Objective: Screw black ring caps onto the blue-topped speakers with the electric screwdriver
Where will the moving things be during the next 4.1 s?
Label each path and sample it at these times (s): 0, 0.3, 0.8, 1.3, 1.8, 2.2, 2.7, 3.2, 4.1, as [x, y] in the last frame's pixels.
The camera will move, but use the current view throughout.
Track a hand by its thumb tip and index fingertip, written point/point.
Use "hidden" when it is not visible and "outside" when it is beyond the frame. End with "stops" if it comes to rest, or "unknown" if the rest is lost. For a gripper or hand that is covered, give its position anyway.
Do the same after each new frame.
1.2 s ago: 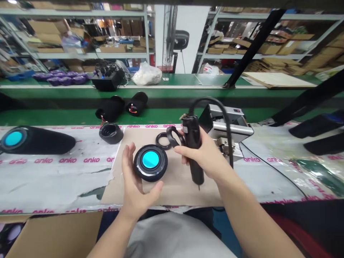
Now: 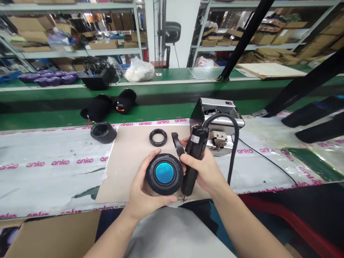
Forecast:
black speaker with blue top: [164, 174] [165, 174] [164, 175] [171, 175] [172, 175] [173, 171] stops
black electric screwdriver: [194, 159] [194, 158] [194, 159] [207, 165] [210, 166] [209, 162] [208, 161] [216, 156] [200, 159]
black ring cap: [178, 146] [178, 146] [176, 147] [185, 149] [186, 150] [188, 146] [189, 144] [193, 143] [172, 166]
left hand: [177, 199]/[154, 153] [178, 196]/[152, 155] [178, 195]/[162, 154] [179, 199]/[164, 141] [185, 201]/[175, 154] [184, 191]/[159, 143] [188, 195]/[156, 159] [187, 190]/[160, 168] [187, 188]/[155, 167]
right hand: [177, 154]/[182, 143] [177, 154]/[182, 142] [177, 156]/[180, 143] [191, 161]/[192, 144] [197, 159]/[194, 146] [198, 153]/[197, 141] [197, 151]/[197, 140] [196, 156]/[200, 139] [179, 189]/[183, 144]

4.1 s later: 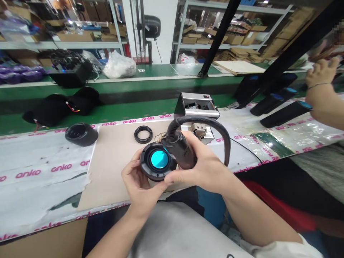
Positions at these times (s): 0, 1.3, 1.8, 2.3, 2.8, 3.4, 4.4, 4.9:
black speaker with blue top: [159, 162] [160, 162] [159, 162] [159, 162] [159, 162] [160, 162] [185, 147] [184, 147]
black electric screwdriver: [180, 149] [186, 150] [179, 152] [179, 152] [177, 151] [242, 126] [261, 85] [292, 75]
black ring cap: [158, 161] [160, 160] [159, 162] [158, 162] [158, 162] [160, 161] [184, 147] [183, 146]
left hand: [171, 178]/[139, 163] [174, 180]/[143, 167] [175, 180]/[142, 168] [173, 177]/[146, 146] [175, 180]/[152, 143] [174, 176]/[155, 143] [196, 161]/[183, 130] [195, 161]/[180, 131]
right hand: [162, 179]/[164, 137] [164, 180]/[167, 139] [165, 179]/[167, 141] [164, 178]/[164, 142] [164, 176]/[161, 140] [217, 118]/[221, 112] [272, 64]/[231, 95] [311, 41]/[250, 85]

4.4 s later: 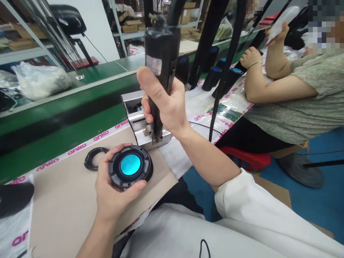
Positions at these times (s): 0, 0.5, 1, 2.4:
black electric screwdriver: [160, 75] [169, 57] hidden hidden

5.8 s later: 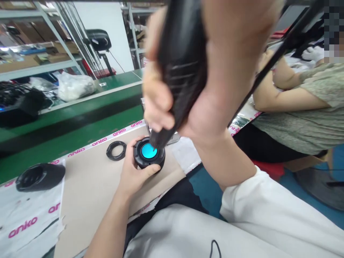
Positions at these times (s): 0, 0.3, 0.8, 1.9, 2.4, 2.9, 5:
black speaker with blue top: [149, 153] [149, 154] [150, 153] [150, 153] [150, 154] [82, 130] hidden
black electric screwdriver: hidden [183, 86] [180, 92] hidden hidden [220, 123] hidden
black ring cap: [149, 152] [149, 152] [149, 153] [150, 152] [150, 153] [72, 106] hidden
black ring cap: [117, 150] [117, 150] [117, 150] [117, 150] [117, 150] [117, 150] [11, 176]
left hand: [160, 165]/[144, 141] [161, 172]/[141, 139] [161, 166]/[143, 139] [160, 164]/[144, 140] [165, 171]/[143, 140] [90, 119]/[78, 115] [18, 191]/[5, 154]

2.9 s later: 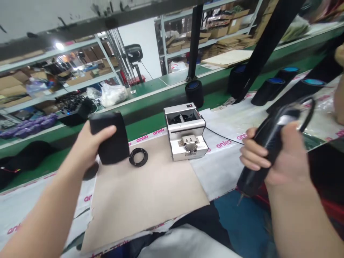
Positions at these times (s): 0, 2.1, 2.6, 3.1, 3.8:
black electric screwdriver: [266, 150] hidden hidden hidden [242, 163]
black ring cap: [138, 157] [65, 167] [77, 166] [79, 165] [137, 142]
stack of black ring caps: [91, 171] [91, 171] [91, 171] [81, 169] [139, 147]
left hand: [117, 129]/[110, 124] [67, 179]/[64, 150] [79, 184]/[64, 151] [91, 177]/[68, 154] [146, 160]/[131, 131]

